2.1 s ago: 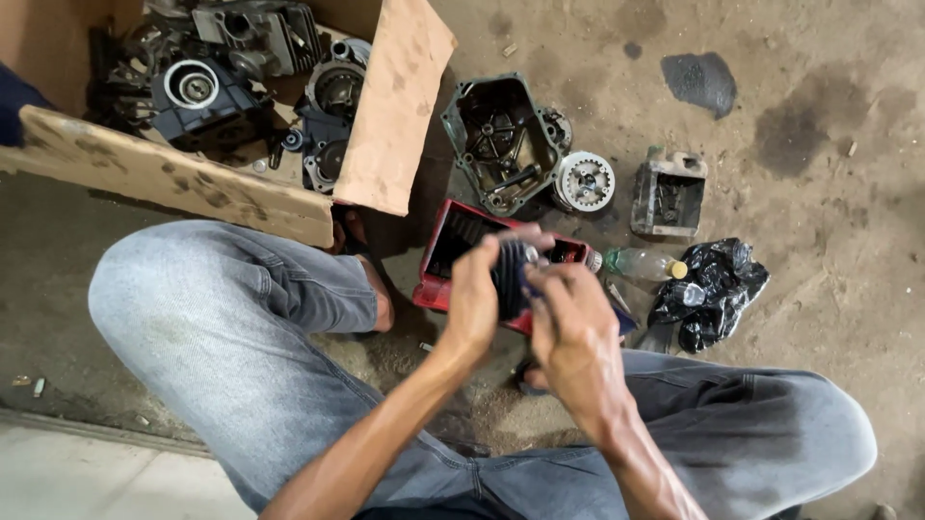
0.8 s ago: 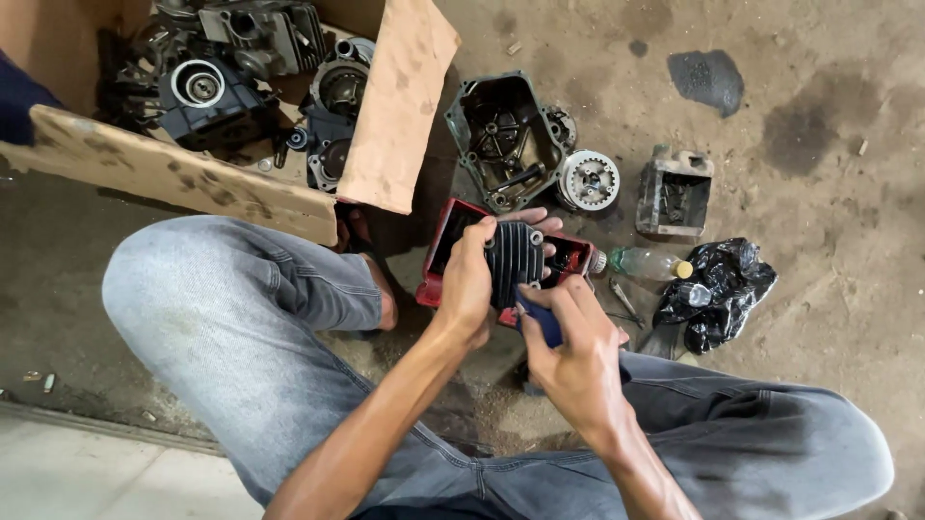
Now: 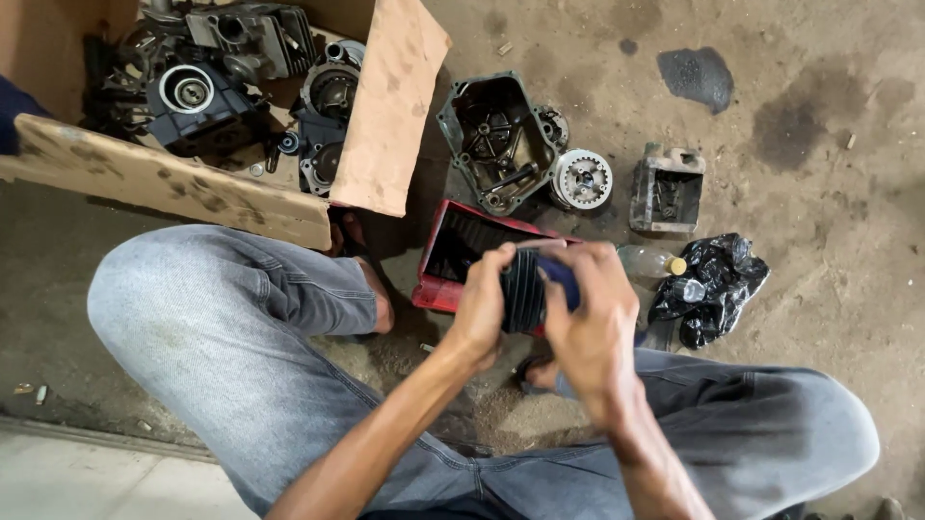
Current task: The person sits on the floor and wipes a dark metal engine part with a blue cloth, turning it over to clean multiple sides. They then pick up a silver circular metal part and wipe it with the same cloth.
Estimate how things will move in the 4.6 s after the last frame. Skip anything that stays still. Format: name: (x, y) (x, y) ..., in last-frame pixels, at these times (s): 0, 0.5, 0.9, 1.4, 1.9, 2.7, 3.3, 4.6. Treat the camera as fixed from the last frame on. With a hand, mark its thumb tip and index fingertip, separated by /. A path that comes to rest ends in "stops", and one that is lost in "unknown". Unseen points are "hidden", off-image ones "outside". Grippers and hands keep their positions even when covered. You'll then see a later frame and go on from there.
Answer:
dark finned metal engine cover: (522, 290) (509, 271) (508, 272) (527, 299) (512, 271) (512, 268) (510, 272) (518, 293)
blue cloth: (561, 280) (527, 312) (527, 324) (564, 286) (542, 329) (536, 319) (530, 313) (548, 292)
left hand: (504, 250)/(547, 252) (482, 233)/(536, 224) (479, 235)/(530, 224) (508, 261)/(549, 271) (483, 233)/(539, 222) (486, 235)/(542, 223) (489, 237)/(538, 226) (502, 258)/(549, 254)
right hand: (553, 283)/(550, 256) (530, 329)/(520, 290) (535, 339)/(524, 307) (559, 285)/(558, 265) (534, 336)/(526, 307) (526, 323)/(527, 298) (520, 300)/(520, 290) (530, 281)/(533, 262)

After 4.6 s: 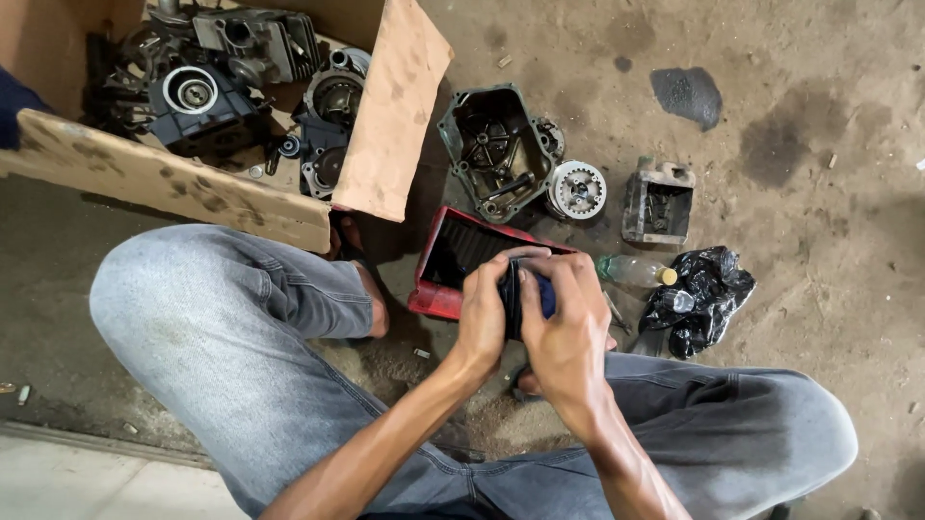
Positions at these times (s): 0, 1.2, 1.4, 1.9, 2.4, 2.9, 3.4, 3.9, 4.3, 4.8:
dark finned metal engine cover: (513, 296) (511, 293) (510, 283) (510, 287) (516, 296) (508, 273) (500, 280) (497, 273) (503, 298) (492, 269)
blue cloth: (543, 295) (547, 292) (542, 315) (542, 314) (555, 288) (539, 311) (532, 303) (526, 330) (541, 288) (521, 326)
left hand: (498, 262)/(544, 259) (497, 256)/(532, 247) (492, 243)/(542, 229) (501, 248)/(547, 234) (507, 255)/(550, 243) (485, 238)/(532, 221) (482, 248)/(529, 228) (470, 236)/(512, 220) (509, 238)/(518, 245) (465, 235)/(518, 217)
right hand: (526, 284)/(529, 266) (526, 269)/(522, 240) (516, 297)/(511, 266) (521, 294)/(517, 261) (529, 260)/(533, 229) (515, 290)/(513, 282) (509, 283)/(509, 279) (507, 314)/(499, 314) (519, 264)/(518, 263) (498, 329)/(507, 296)

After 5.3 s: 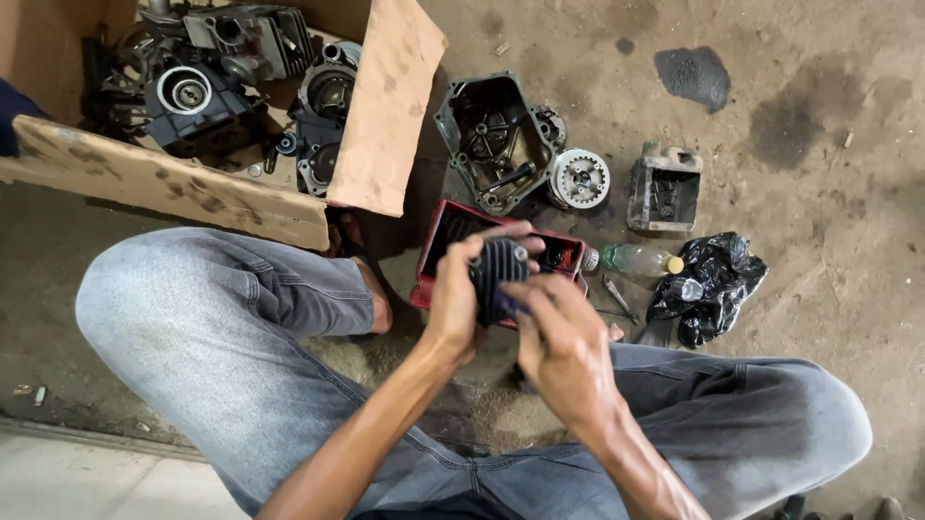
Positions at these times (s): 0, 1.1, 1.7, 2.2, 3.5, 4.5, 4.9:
blue cloth: (510, 305) (510, 334) (507, 334) (512, 324) (526, 320) (523, 305) (525, 304)
left hand: (475, 242)/(528, 226) (462, 224)/(509, 209) (471, 231)/(514, 219) (473, 234)/(516, 221) (492, 251)/(539, 241) (487, 243)/(530, 234) (496, 251)/(541, 241)
right hand: (526, 312)/(511, 283) (497, 314)/(490, 292) (494, 320)/(493, 303) (494, 312)/(496, 290) (517, 289)/(514, 274) (514, 289)/(509, 278) (513, 280)/(511, 268)

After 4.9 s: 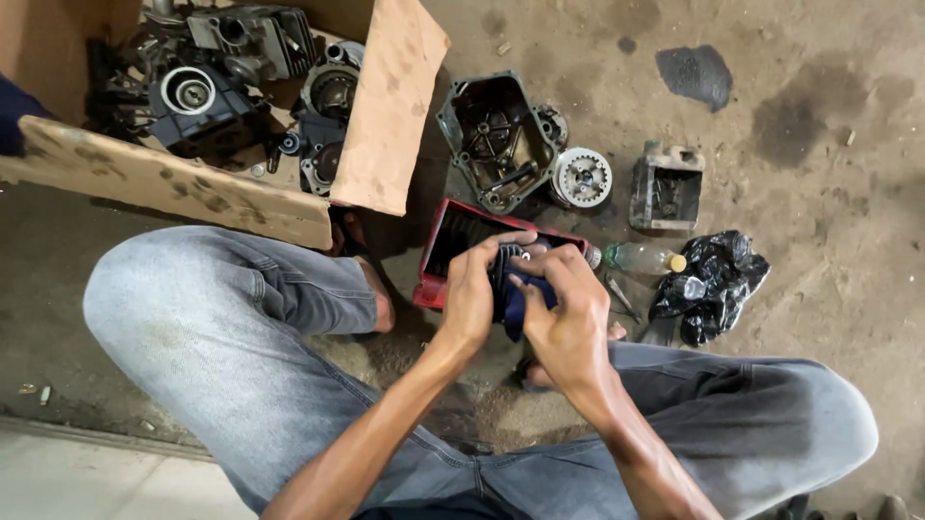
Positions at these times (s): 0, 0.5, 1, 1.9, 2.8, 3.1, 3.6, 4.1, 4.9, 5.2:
dark finned metal engine cover: (506, 280) (504, 273) (500, 275) (504, 267) (501, 263) (507, 259) (508, 264) (509, 264) (505, 263) (506, 272)
blue cloth: (525, 300) (520, 303) (517, 311) (558, 295) (530, 313) (517, 300) (527, 311) (523, 304) (521, 307) (525, 300)
left hand: (495, 246)/(541, 237) (492, 238)/(540, 229) (485, 237)/(530, 228) (484, 218)/(533, 216) (473, 225)/(540, 214) (499, 236)/(539, 211) (503, 242)/(536, 211) (503, 247)/(536, 213) (498, 246)/(538, 209) (494, 251)/(531, 221)
right hand: (513, 276)/(511, 264) (511, 273)/(512, 265) (503, 289)/(506, 284) (546, 252)/(550, 237) (527, 284)/(515, 269) (522, 269)/(517, 248) (517, 269)/(521, 257) (523, 267)/(528, 253) (517, 270)/(517, 260) (519, 258)/(520, 254)

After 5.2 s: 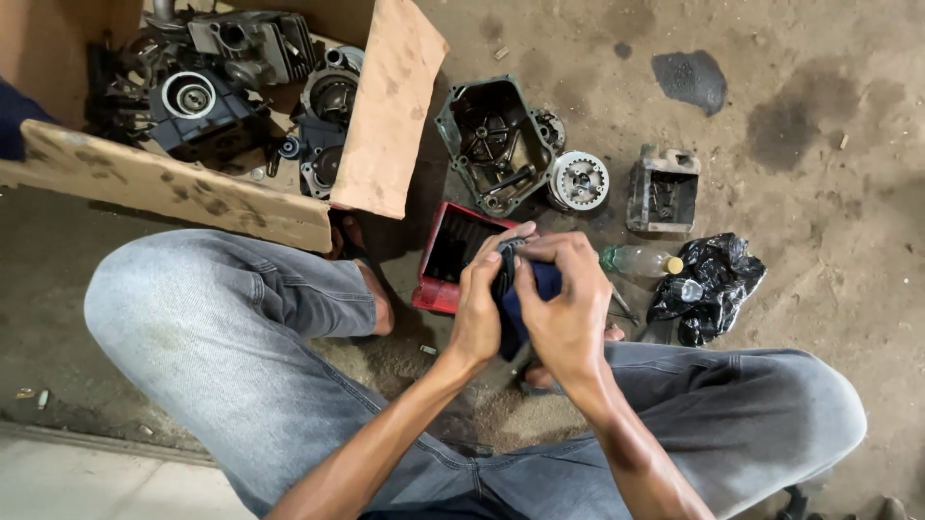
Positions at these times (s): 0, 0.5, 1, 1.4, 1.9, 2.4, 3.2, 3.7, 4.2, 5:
dark finned metal engine cover: (507, 274) (507, 269) (500, 257) (501, 263) (499, 271) (496, 261) (496, 266) (488, 268) (490, 257) (499, 264)
blue cloth: (526, 302) (523, 295) (500, 321) (500, 321) (508, 298) (495, 317) (501, 301) (505, 295) (551, 347) (536, 317)
left hand: (495, 254)/(531, 224) (494, 252)/(533, 224) (483, 234)/(524, 208) (482, 240)/(526, 217) (496, 246)/(535, 225) (476, 235)/(524, 212) (489, 246)/(535, 224) (481, 241)/(513, 224) (447, 220)/(519, 196) (476, 228)/(529, 200)
right hand: (520, 261)/(521, 257) (523, 270)/(525, 243) (503, 293)/(500, 275) (505, 288)/(505, 277) (518, 261)/(520, 249) (496, 294)/(495, 287) (510, 258)/(511, 253) (509, 251)/(509, 245) (545, 312)/(546, 300) (545, 282)/(549, 270)

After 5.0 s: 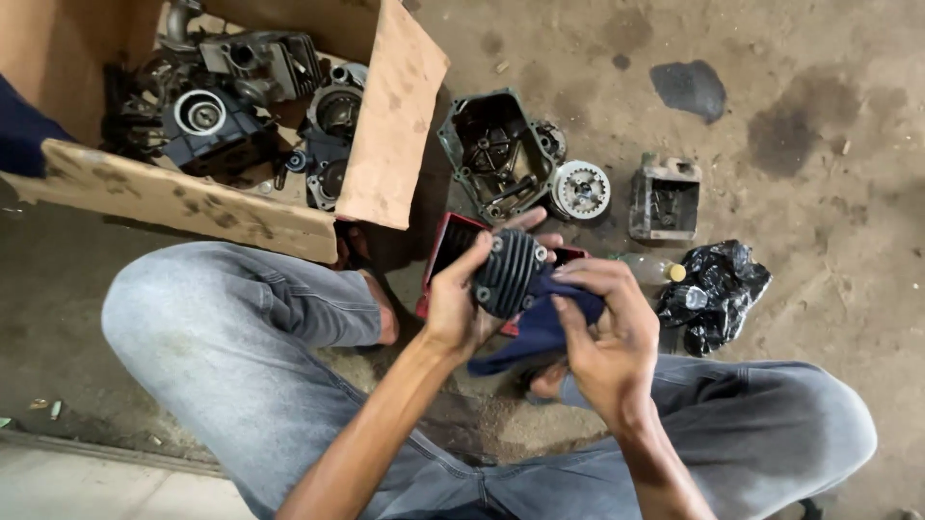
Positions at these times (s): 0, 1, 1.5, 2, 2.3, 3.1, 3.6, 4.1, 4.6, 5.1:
blue cloth: (543, 325) (533, 311) (526, 323) (516, 341) (511, 340) (512, 325) (525, 335) (522, 325) stops
left hand: (484, 238)/(536, 209) (520, 258)/(555, 232) (511, 263)/(545, 228) (491, 249)/(530, 212) (490, 248)/(528, 211) (495, 255)/(533, 216) stops
right hand: (553, 290)/(557, 279) (528, 284)/(534, 263) (525, 289)/(528, 280) (522, 295)/(524, 284) (508, 298)/(512, 287) (527, 295)/(517, 280) (520, 292)/(522, 281) (516, 281)/(518, 269) (518, 284)/(518, 268) (517, 290)/(518, 283)

